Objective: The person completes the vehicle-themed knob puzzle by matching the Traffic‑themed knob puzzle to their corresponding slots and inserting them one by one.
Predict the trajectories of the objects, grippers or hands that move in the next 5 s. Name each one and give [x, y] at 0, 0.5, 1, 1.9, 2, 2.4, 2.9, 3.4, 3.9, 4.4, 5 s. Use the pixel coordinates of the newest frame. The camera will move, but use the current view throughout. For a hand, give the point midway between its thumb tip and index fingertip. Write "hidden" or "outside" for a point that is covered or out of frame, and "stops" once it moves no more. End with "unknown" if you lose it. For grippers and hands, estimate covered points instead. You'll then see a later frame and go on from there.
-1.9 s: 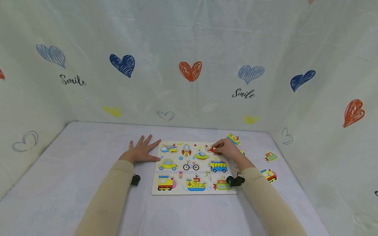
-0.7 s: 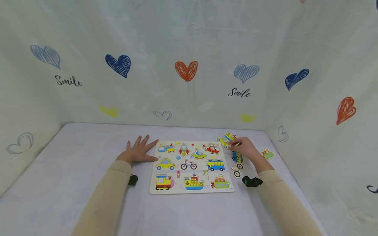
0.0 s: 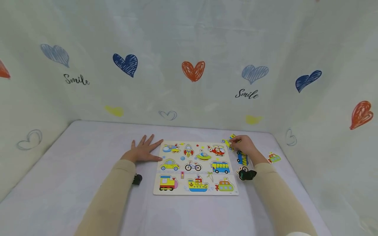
yellow car puzzle piece: [229, 144] [229, 144] [228, 143] [210, 146] [207, 148] [194, 155] [182, 162] [171, 164] stops
right hand: [229, 144] [229, 144] [229, 143] [210, 145] [207, 147] [194, 155] [180, 162] [169, 164] [166, 165] [166, 165] [169, 165]

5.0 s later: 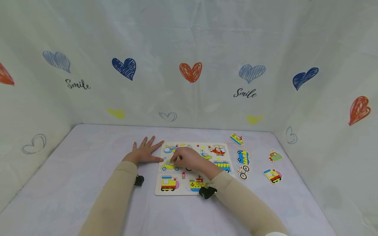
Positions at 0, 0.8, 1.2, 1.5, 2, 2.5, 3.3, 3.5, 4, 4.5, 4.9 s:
bicycle puzzle piece: [243, 172] [243, 172] [243, 172] [243, 172] [243, 172] [243, 173] [244, 172] [244, 172] [243, 172] [228, 167] [211, 166]
right hand: [170, 165] [199, 163] [219, 166] [231, 167] [240, 169] [243, 171] [242, 171] [243, 171] [241, 171] [225, 167] [207, 164]

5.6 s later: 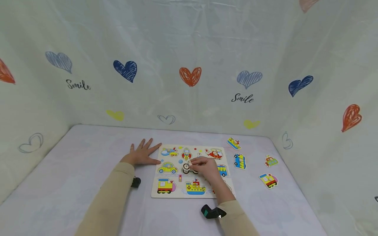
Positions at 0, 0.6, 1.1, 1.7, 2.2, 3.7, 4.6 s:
right hand: [188, 166] [187, 168] [186, 169] [186, 169] [186, 170] [231, 156] [240, 160]

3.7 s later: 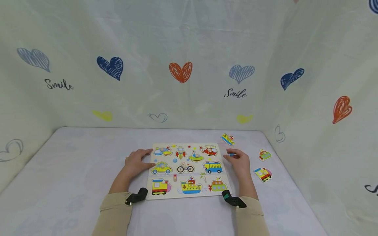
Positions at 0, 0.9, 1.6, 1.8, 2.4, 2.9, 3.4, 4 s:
blue and yellow bus puzzle piece: [233, 156] [234, 156] [229, 156] [227, 156] [216, 162] [211, 166] stops
right hand: [225, 153] [235, 156] [232, 155] [228, 155] [216, 160] [211, 166] stops

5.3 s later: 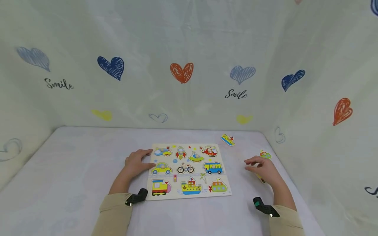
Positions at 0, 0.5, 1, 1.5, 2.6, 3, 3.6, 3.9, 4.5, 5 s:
train puzzle piece: [262, 178] [262, 178] [262, 177] [261, 175] [222, 174] [199, 172] [175, 175] [166, 178] [160, 180] [160, 184]
right hand: [244, 167] [264, 175] [265, 178] [264, 177] [221, 174] [199, 172] [174, 176] [164, 178] [158, 182] [156, 187]

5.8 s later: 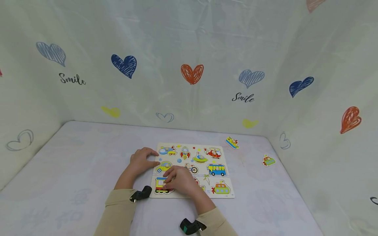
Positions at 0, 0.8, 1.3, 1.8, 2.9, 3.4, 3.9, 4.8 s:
right hand: [160, 187] [160, 188] [162, 183] [184, 167] [227, 145] [233, 144] stops

